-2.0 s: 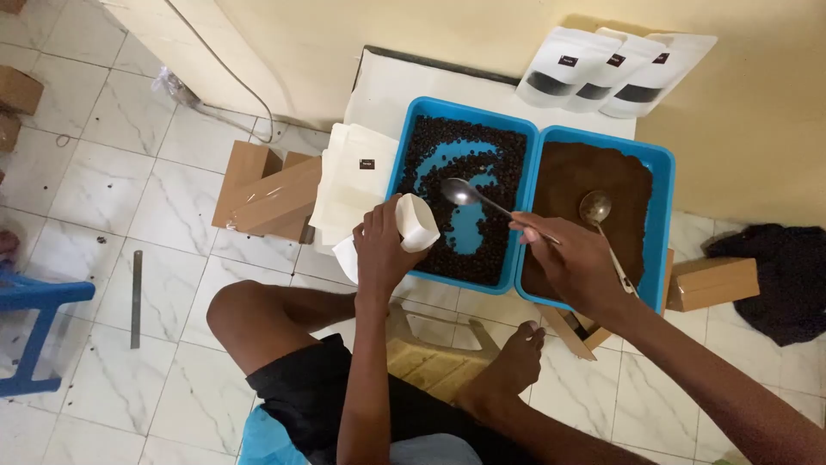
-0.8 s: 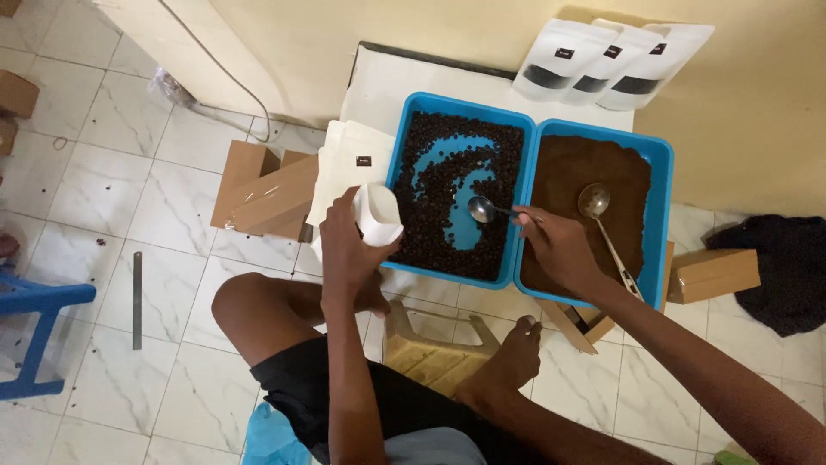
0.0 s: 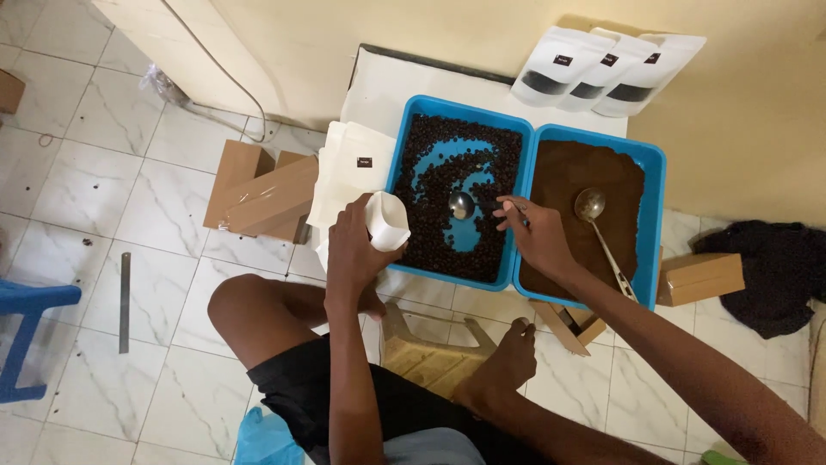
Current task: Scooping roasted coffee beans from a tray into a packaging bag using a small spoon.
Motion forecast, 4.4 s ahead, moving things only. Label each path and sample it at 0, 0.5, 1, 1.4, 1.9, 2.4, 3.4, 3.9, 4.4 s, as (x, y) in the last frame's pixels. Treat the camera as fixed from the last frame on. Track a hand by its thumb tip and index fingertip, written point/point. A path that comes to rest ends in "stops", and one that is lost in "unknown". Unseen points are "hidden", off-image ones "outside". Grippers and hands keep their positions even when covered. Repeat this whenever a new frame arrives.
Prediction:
white window pouch: (385, 223) (384, 223) (379, 222) (382, 223) (386, 226) (383, 232) (396, 231) (393, 228) (404, 227)
small metal spoon: (490, 208) (490, 215) (495, 224) (495, 230) (491, 234) (491, 233) (494, 232) (495, 233) (500, 228)
left hand: (408, 249)/(372, 195) (408, 247)/(372, 193) (402, 245)/(365, 193) (406, 245)/(369, 193) (406, 257)/(373, 199) (406, 260)/(373, 203) (416, 260)/(387, 202) (413, 258)/(382, 201) (422, 257)/(395, 201)
right hand: (511, 205)/(497, 201) (513, 213)/(499, 208) (521, 223)/(506, 217) (521, 229)/(508, 222) (520, 234)/(504, 228) (521, 227)/(505, 224) (521, 230)/(505, 224) (523, 226)/(507, 222) (529, 222)/(512, 221)

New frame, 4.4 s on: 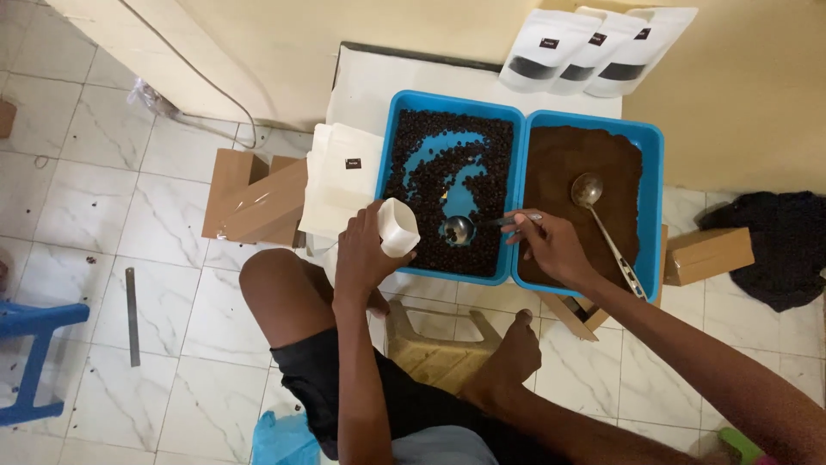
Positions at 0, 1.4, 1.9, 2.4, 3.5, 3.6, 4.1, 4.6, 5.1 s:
white window pouch: (395, 229) (387, 233) (400, 231) (403, 230) (395, 258) (395, 228) (354, 224) (389, 231) (389, 235)
small metal spoon: (493, 223) (491, 224) (515, 211) (472, 223) (491, 222) (496, 218) (499, 221) (501, 230) (488, 229)
left hand: (415, 258)/(384, 203) (409, 260)/(376, 205) (422, 258)/(391, 201) (425, 257)/(393, 200) (432, 256)/(362, 197) (437, 248)/(367, 183) (404, 237)/(326, 187) (435, 238)/(371, 191) (440, 238)/(366, 191)
right hand: (522, 216)/(505, 215) (520, 213)/(505, 215) (559, 197)/(537, 201) (510, 239)/(492, 219) (515, 236)/(502, 220) (516, 231)/(505, 216) (529, 215)/(516, 211) (539, 226)/(547, 224) (481, 254)/(481, 208)

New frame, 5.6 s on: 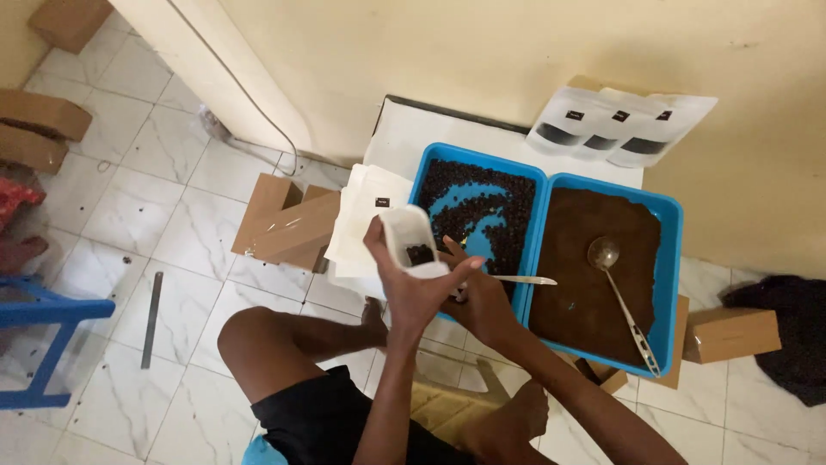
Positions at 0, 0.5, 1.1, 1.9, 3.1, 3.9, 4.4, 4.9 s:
white window pouch: (413, 244) (506, 224) (484, 237) (486, 247) (490, 335) (498, 284) (489, 294) (474, 272)
left hand: (479, 270)/(376, 219) (484, 295)/(473, 237) (475, 307)/(473, 274) (465, 301)/(467, 278) (452, 295)/(463, 285) (479, 297)/(479, 276) (466, 305)/(470, 284) (474, 270)/(473, 270)
right hand: (425, 272)/(438, 261) (500, 288)/(495, 249) (477, 316)/(485, 249) (469, 311)/(473, 263) (476, 309)/(474, 277) (452, 295)/(454, 263) (447, 299)/(448, 273) (478, 276)/(476, 283)

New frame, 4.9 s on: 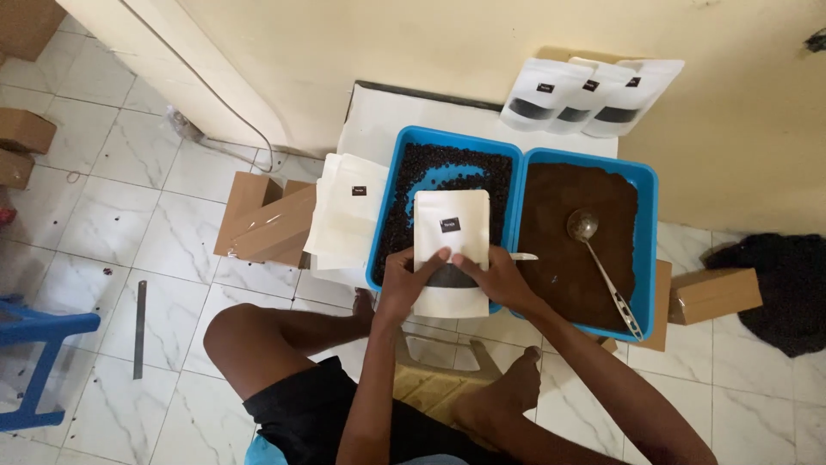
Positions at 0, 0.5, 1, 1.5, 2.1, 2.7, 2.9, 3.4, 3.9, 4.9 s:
white window pouch: (452, 253) (456, 267) (459, 269) (455, 274) (458, 277) (454, 279) (454, 279) (456, 272) (454, 266) (470, 271)
left hand: (451, 251)/(450, 252) (450, 253)/(448, 257) (455, 251)/(453, 267) (450, 255)/(448, 269) (452, 252)/(444, 275) (453, 256)/(451, 260) (448, 250)/(444, 266) (442, 243)/(434, 260) (438, 234)/(434, 259) (451, 248)/(453, 257)
right hand: (457, 257)/(456, 264) (455, 251)/(456, 259) (458, 253)/(460, 262) (457, 254)/(464, 266) (461, 257)/(461, 270) (453, 249)/(453, 259) (464, 248)/(462, 265) (464, 246)/(458, 254) (461, 241)/(450, 249) (478, 242)/(486, 258)

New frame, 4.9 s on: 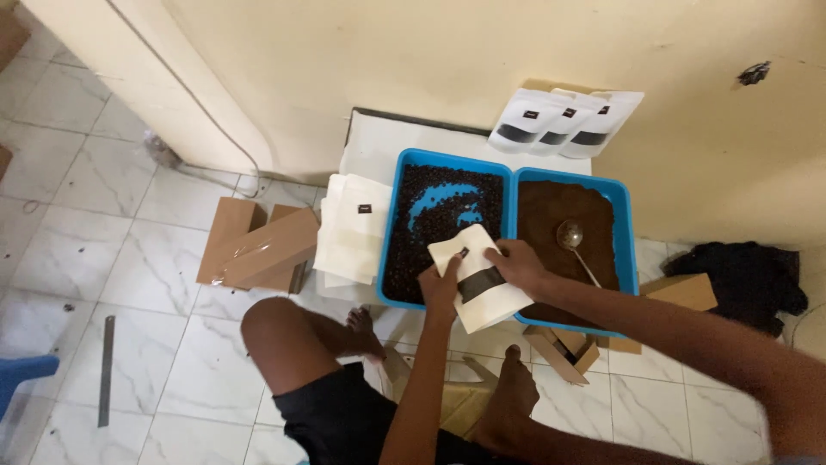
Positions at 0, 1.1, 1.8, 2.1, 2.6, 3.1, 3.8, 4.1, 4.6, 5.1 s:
white window pouch: (479, 278) (457, 275) (457, 274) (450, 277) (453, 274) (452, 272) (453, 266) (455, 266) (449, 266) (444, 264)
left hand: (460, 256)/(461, 266) (446, 246)/(442, 264) (448, 245)/(446, 258) (440, 249)/(439, 263) (447, 242)/(445, 260) (447, 240)/(440, 261) (442, 234)/(433, 256) (449, 234)/(446, 251) (459, 225)/(446, 241) (457, 224)/(437, 245)
right hand: (485, 250)/(492, 265) (468, 252)/(465, 258) (468, 246)/(464, 251) (458, 245)/(457, 251) (457, 243)/(453, 244) (457, 232)/(452, 252) (455, 231)/(455, 235) (457, 230)/(457, 237) (456, 230)/(456, 232) (461, 230)/(461, 217)

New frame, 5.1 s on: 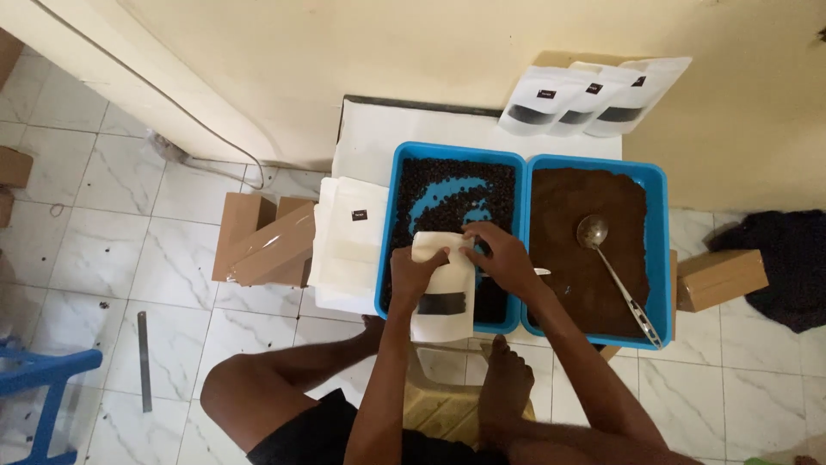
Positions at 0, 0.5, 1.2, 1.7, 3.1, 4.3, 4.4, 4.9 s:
white window pouch: (443, 287) (445, 290) (430, 280) (427, 282) (458, 301) (465, 299) (463, 296) (457, 299)
left hand: (456, 243)/(435, 267) (455, 249)/(434, 269) (453, 245)/(433, 250) (450, 248)/(439, 249) (465, 259)/(445, 265) (472, 254)/(451, 269) (469, 252)/(450, 258) (471, 247)/(447, 279)
right hand: (462, 246)/(463, 230) (455, 257)/(461, 244) (461, 253)/(453, 242) (461, 260)/(457, 254) (467, 256)/(463, 259) (463, 247)/(468, 246) (465, 240)/(467, 245) (476, 257)/(479, 259)

